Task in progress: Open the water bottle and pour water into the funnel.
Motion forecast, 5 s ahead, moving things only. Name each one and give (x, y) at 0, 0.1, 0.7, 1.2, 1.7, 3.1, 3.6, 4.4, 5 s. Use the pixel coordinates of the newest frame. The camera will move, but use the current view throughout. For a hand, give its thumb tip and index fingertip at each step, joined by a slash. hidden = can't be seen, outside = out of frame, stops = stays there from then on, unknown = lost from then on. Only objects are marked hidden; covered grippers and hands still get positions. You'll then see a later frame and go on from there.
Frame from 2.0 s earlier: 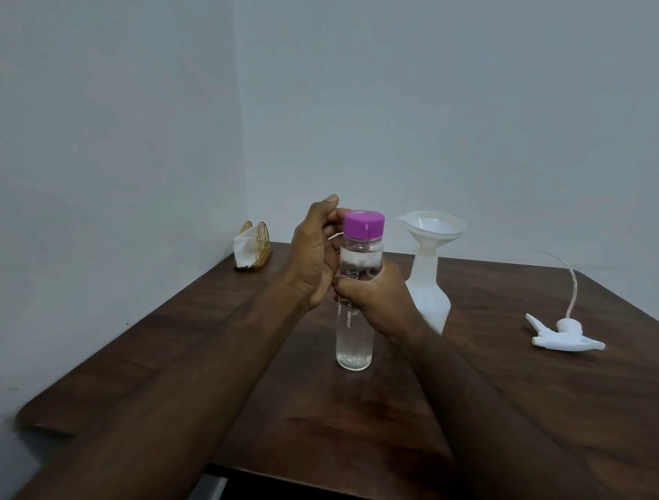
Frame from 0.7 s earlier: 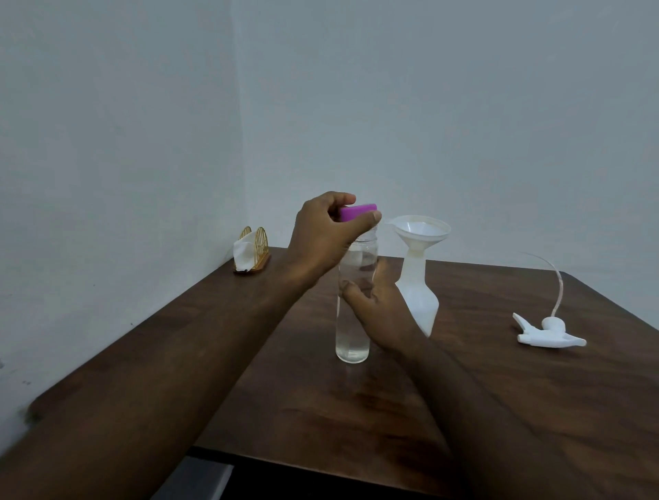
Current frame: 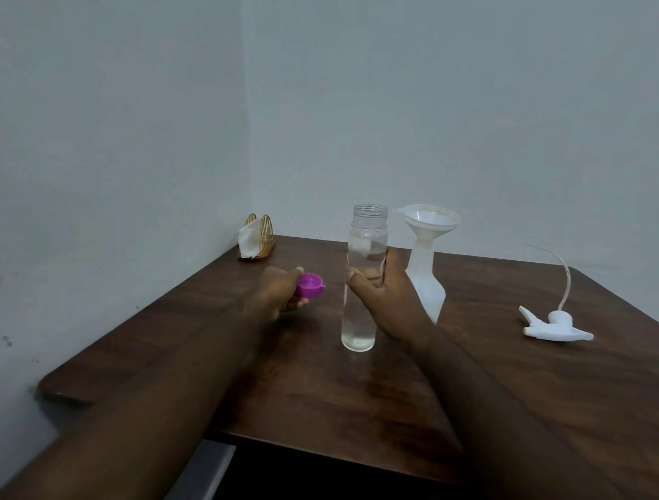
clear water bottle: (364, 280) (363, 280) (362, 279) (385, 281) (501, 278) (526, 247) (533, 239) (537, 227) (538, 227)
purple bottle cap: (310, 286) (305, 294) (296, 293) stops
left hand: (301, 270)/(298, 281) (299, 277)/(296, 288) (290, 268)/(289, 292) (360, 209)/(362, 239) (395, 194)/(395, 224) (411, 205)/(404, 214) stops
right hand: (351, 273)/(363, 256) (351, 273)/(363, 257) (344, 274)/(366, 251) (366, 271)/(390, 249) (479, 267)/(497, 240) (497, 248)/(500, 201) (504, 240)/(502, 194) (508, 234)/(500, 190) (509, 234)/(502, 191)

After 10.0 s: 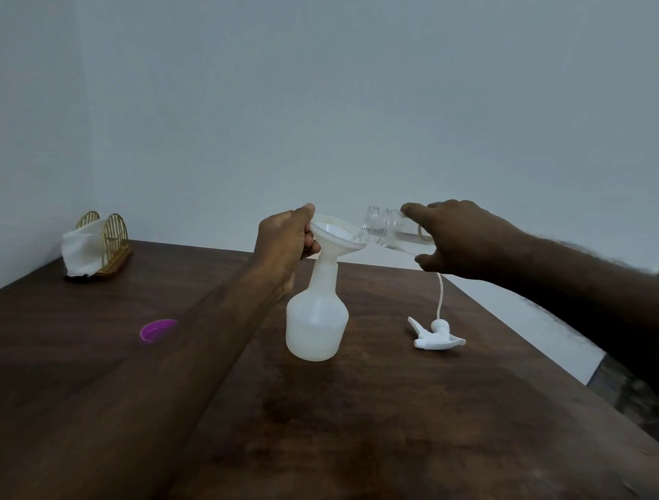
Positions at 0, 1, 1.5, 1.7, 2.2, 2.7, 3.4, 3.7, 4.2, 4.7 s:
clear water bottle: (438, 237) (437, 235) (437, 233) (436, 234) (438, 230) (438, 229) (436, 221) (438, 213) (439, 197) (426, 164)
right hand: (414, 253)/(403, 207) (414, 252)/(403, 209) (415, 250)/(401, 207) (416, 249)/(399, 204) (415, 245)/(396, 194) (417, 241)/(395, 188) (420, 234)/(393, 190) (423, 227)/(393, 185) (426, 212)/(387, 180) (422, 182)/(373, 168)

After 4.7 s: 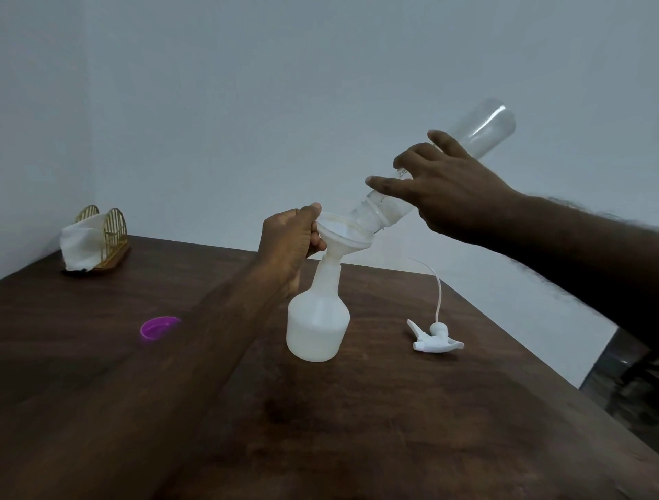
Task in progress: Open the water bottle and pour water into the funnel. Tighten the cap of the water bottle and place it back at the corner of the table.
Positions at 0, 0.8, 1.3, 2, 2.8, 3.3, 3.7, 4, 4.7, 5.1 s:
clear water bottle: (432, 168) (421, 152) (422, 169) (426, 190) (426, 200) (411, 237) (328, 305) (254, 308) (255, 310) (251, 319)
purple bottle cap: (160, 328) (160, 328) (160, 328) (160, 328) (160, 328) (160, 328) (160, 328) (167, 329) (184, 332) (185, 305)
white plastic funnel: (342, 234) (339, 237) (337, 237) (332, 239) (330, 240) (337, 253) stops
left hand: (317, 208)/(316, 226) (317, 210)/(316, 228) (314, 211)/(312, 231) (310, 215)/(309, 233) (308, 217)/(307, 234) (298, 205)/(299, 239) (265, 250)/(254, 287) (224, 299)/(203, 298) (192, 344)/(190, 310) (203, 317)/(191, 287)
right hand: (428, 185)/(380, 171) (410, 176)/(370, 169) (416, 187)/(374, 174) (421, 204)/(400, 181) (422, 218)/(403, 185) (392, 248)/(412, 206) (303, 299)/(337, 261) (232, 299)/(273, 264) (237, 296)/(273, 276) (284, 294)/(311, 279)

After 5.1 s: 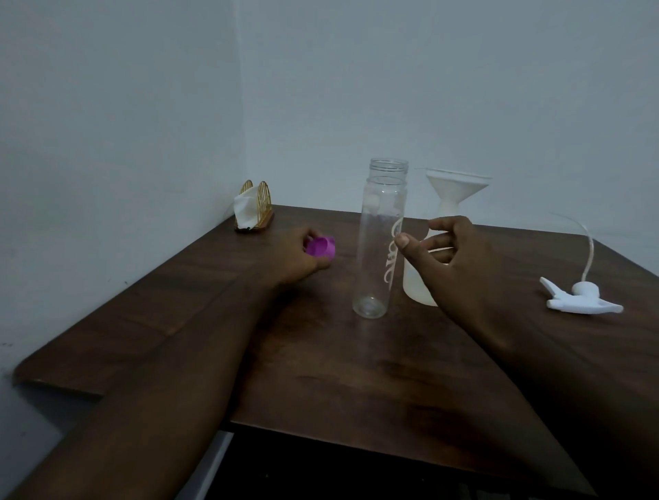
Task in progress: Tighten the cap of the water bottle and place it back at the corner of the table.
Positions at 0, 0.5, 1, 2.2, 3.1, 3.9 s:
clear water bottle: (379, 240) (379, 240) (377, 238) (362, 239) (353, 236) (361, 239)
purple bottle cap: (320, 247) (350, 183) (392, 128) (368, 161) (356, 164) (366, 174)
left hand: (333, 259)/(323, 236) (371, 198)/(337, 170) (401, 233)/(343, 183) (392, 242)/(368, 211) (379, 238)/(354, 206) (382, 248)/(369, 215)
right hand: (402, 231)/(427, 221) (357, 175)/(363, 171) (391, 122)/(405, 115) (353, 153)/(384, 150) (415, 124)/(408, 147) (420, 119)/(391, 146)

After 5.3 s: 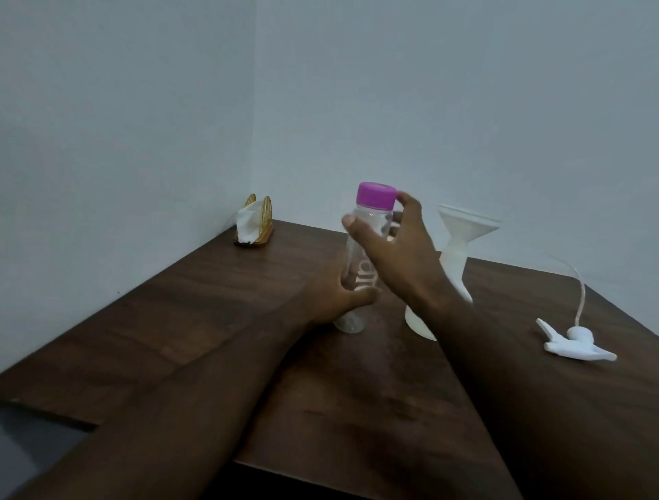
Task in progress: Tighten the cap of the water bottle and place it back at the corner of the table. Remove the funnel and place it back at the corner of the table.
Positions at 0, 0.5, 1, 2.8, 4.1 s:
clear water bottle: (362, 262) (328, 225) (318, 200) (319, 192) (319, 192)
purple bottle cap: (376, 196) (333, 175) (322, 162) (323, 155) (323, 155)
left hand: (383, 288)/(370, 267) (334, 274)/(319, 250) (301, 226)/(301, 227) (334, 258)/(333, 247) (464, 267)/(449, 253)
right hand: (348, 218)/(394, 190) (318, 262)/(335, 253) (306, 227)/(321, 227) (327, 260)/(336, 244) (547, 174)/(514, 220)

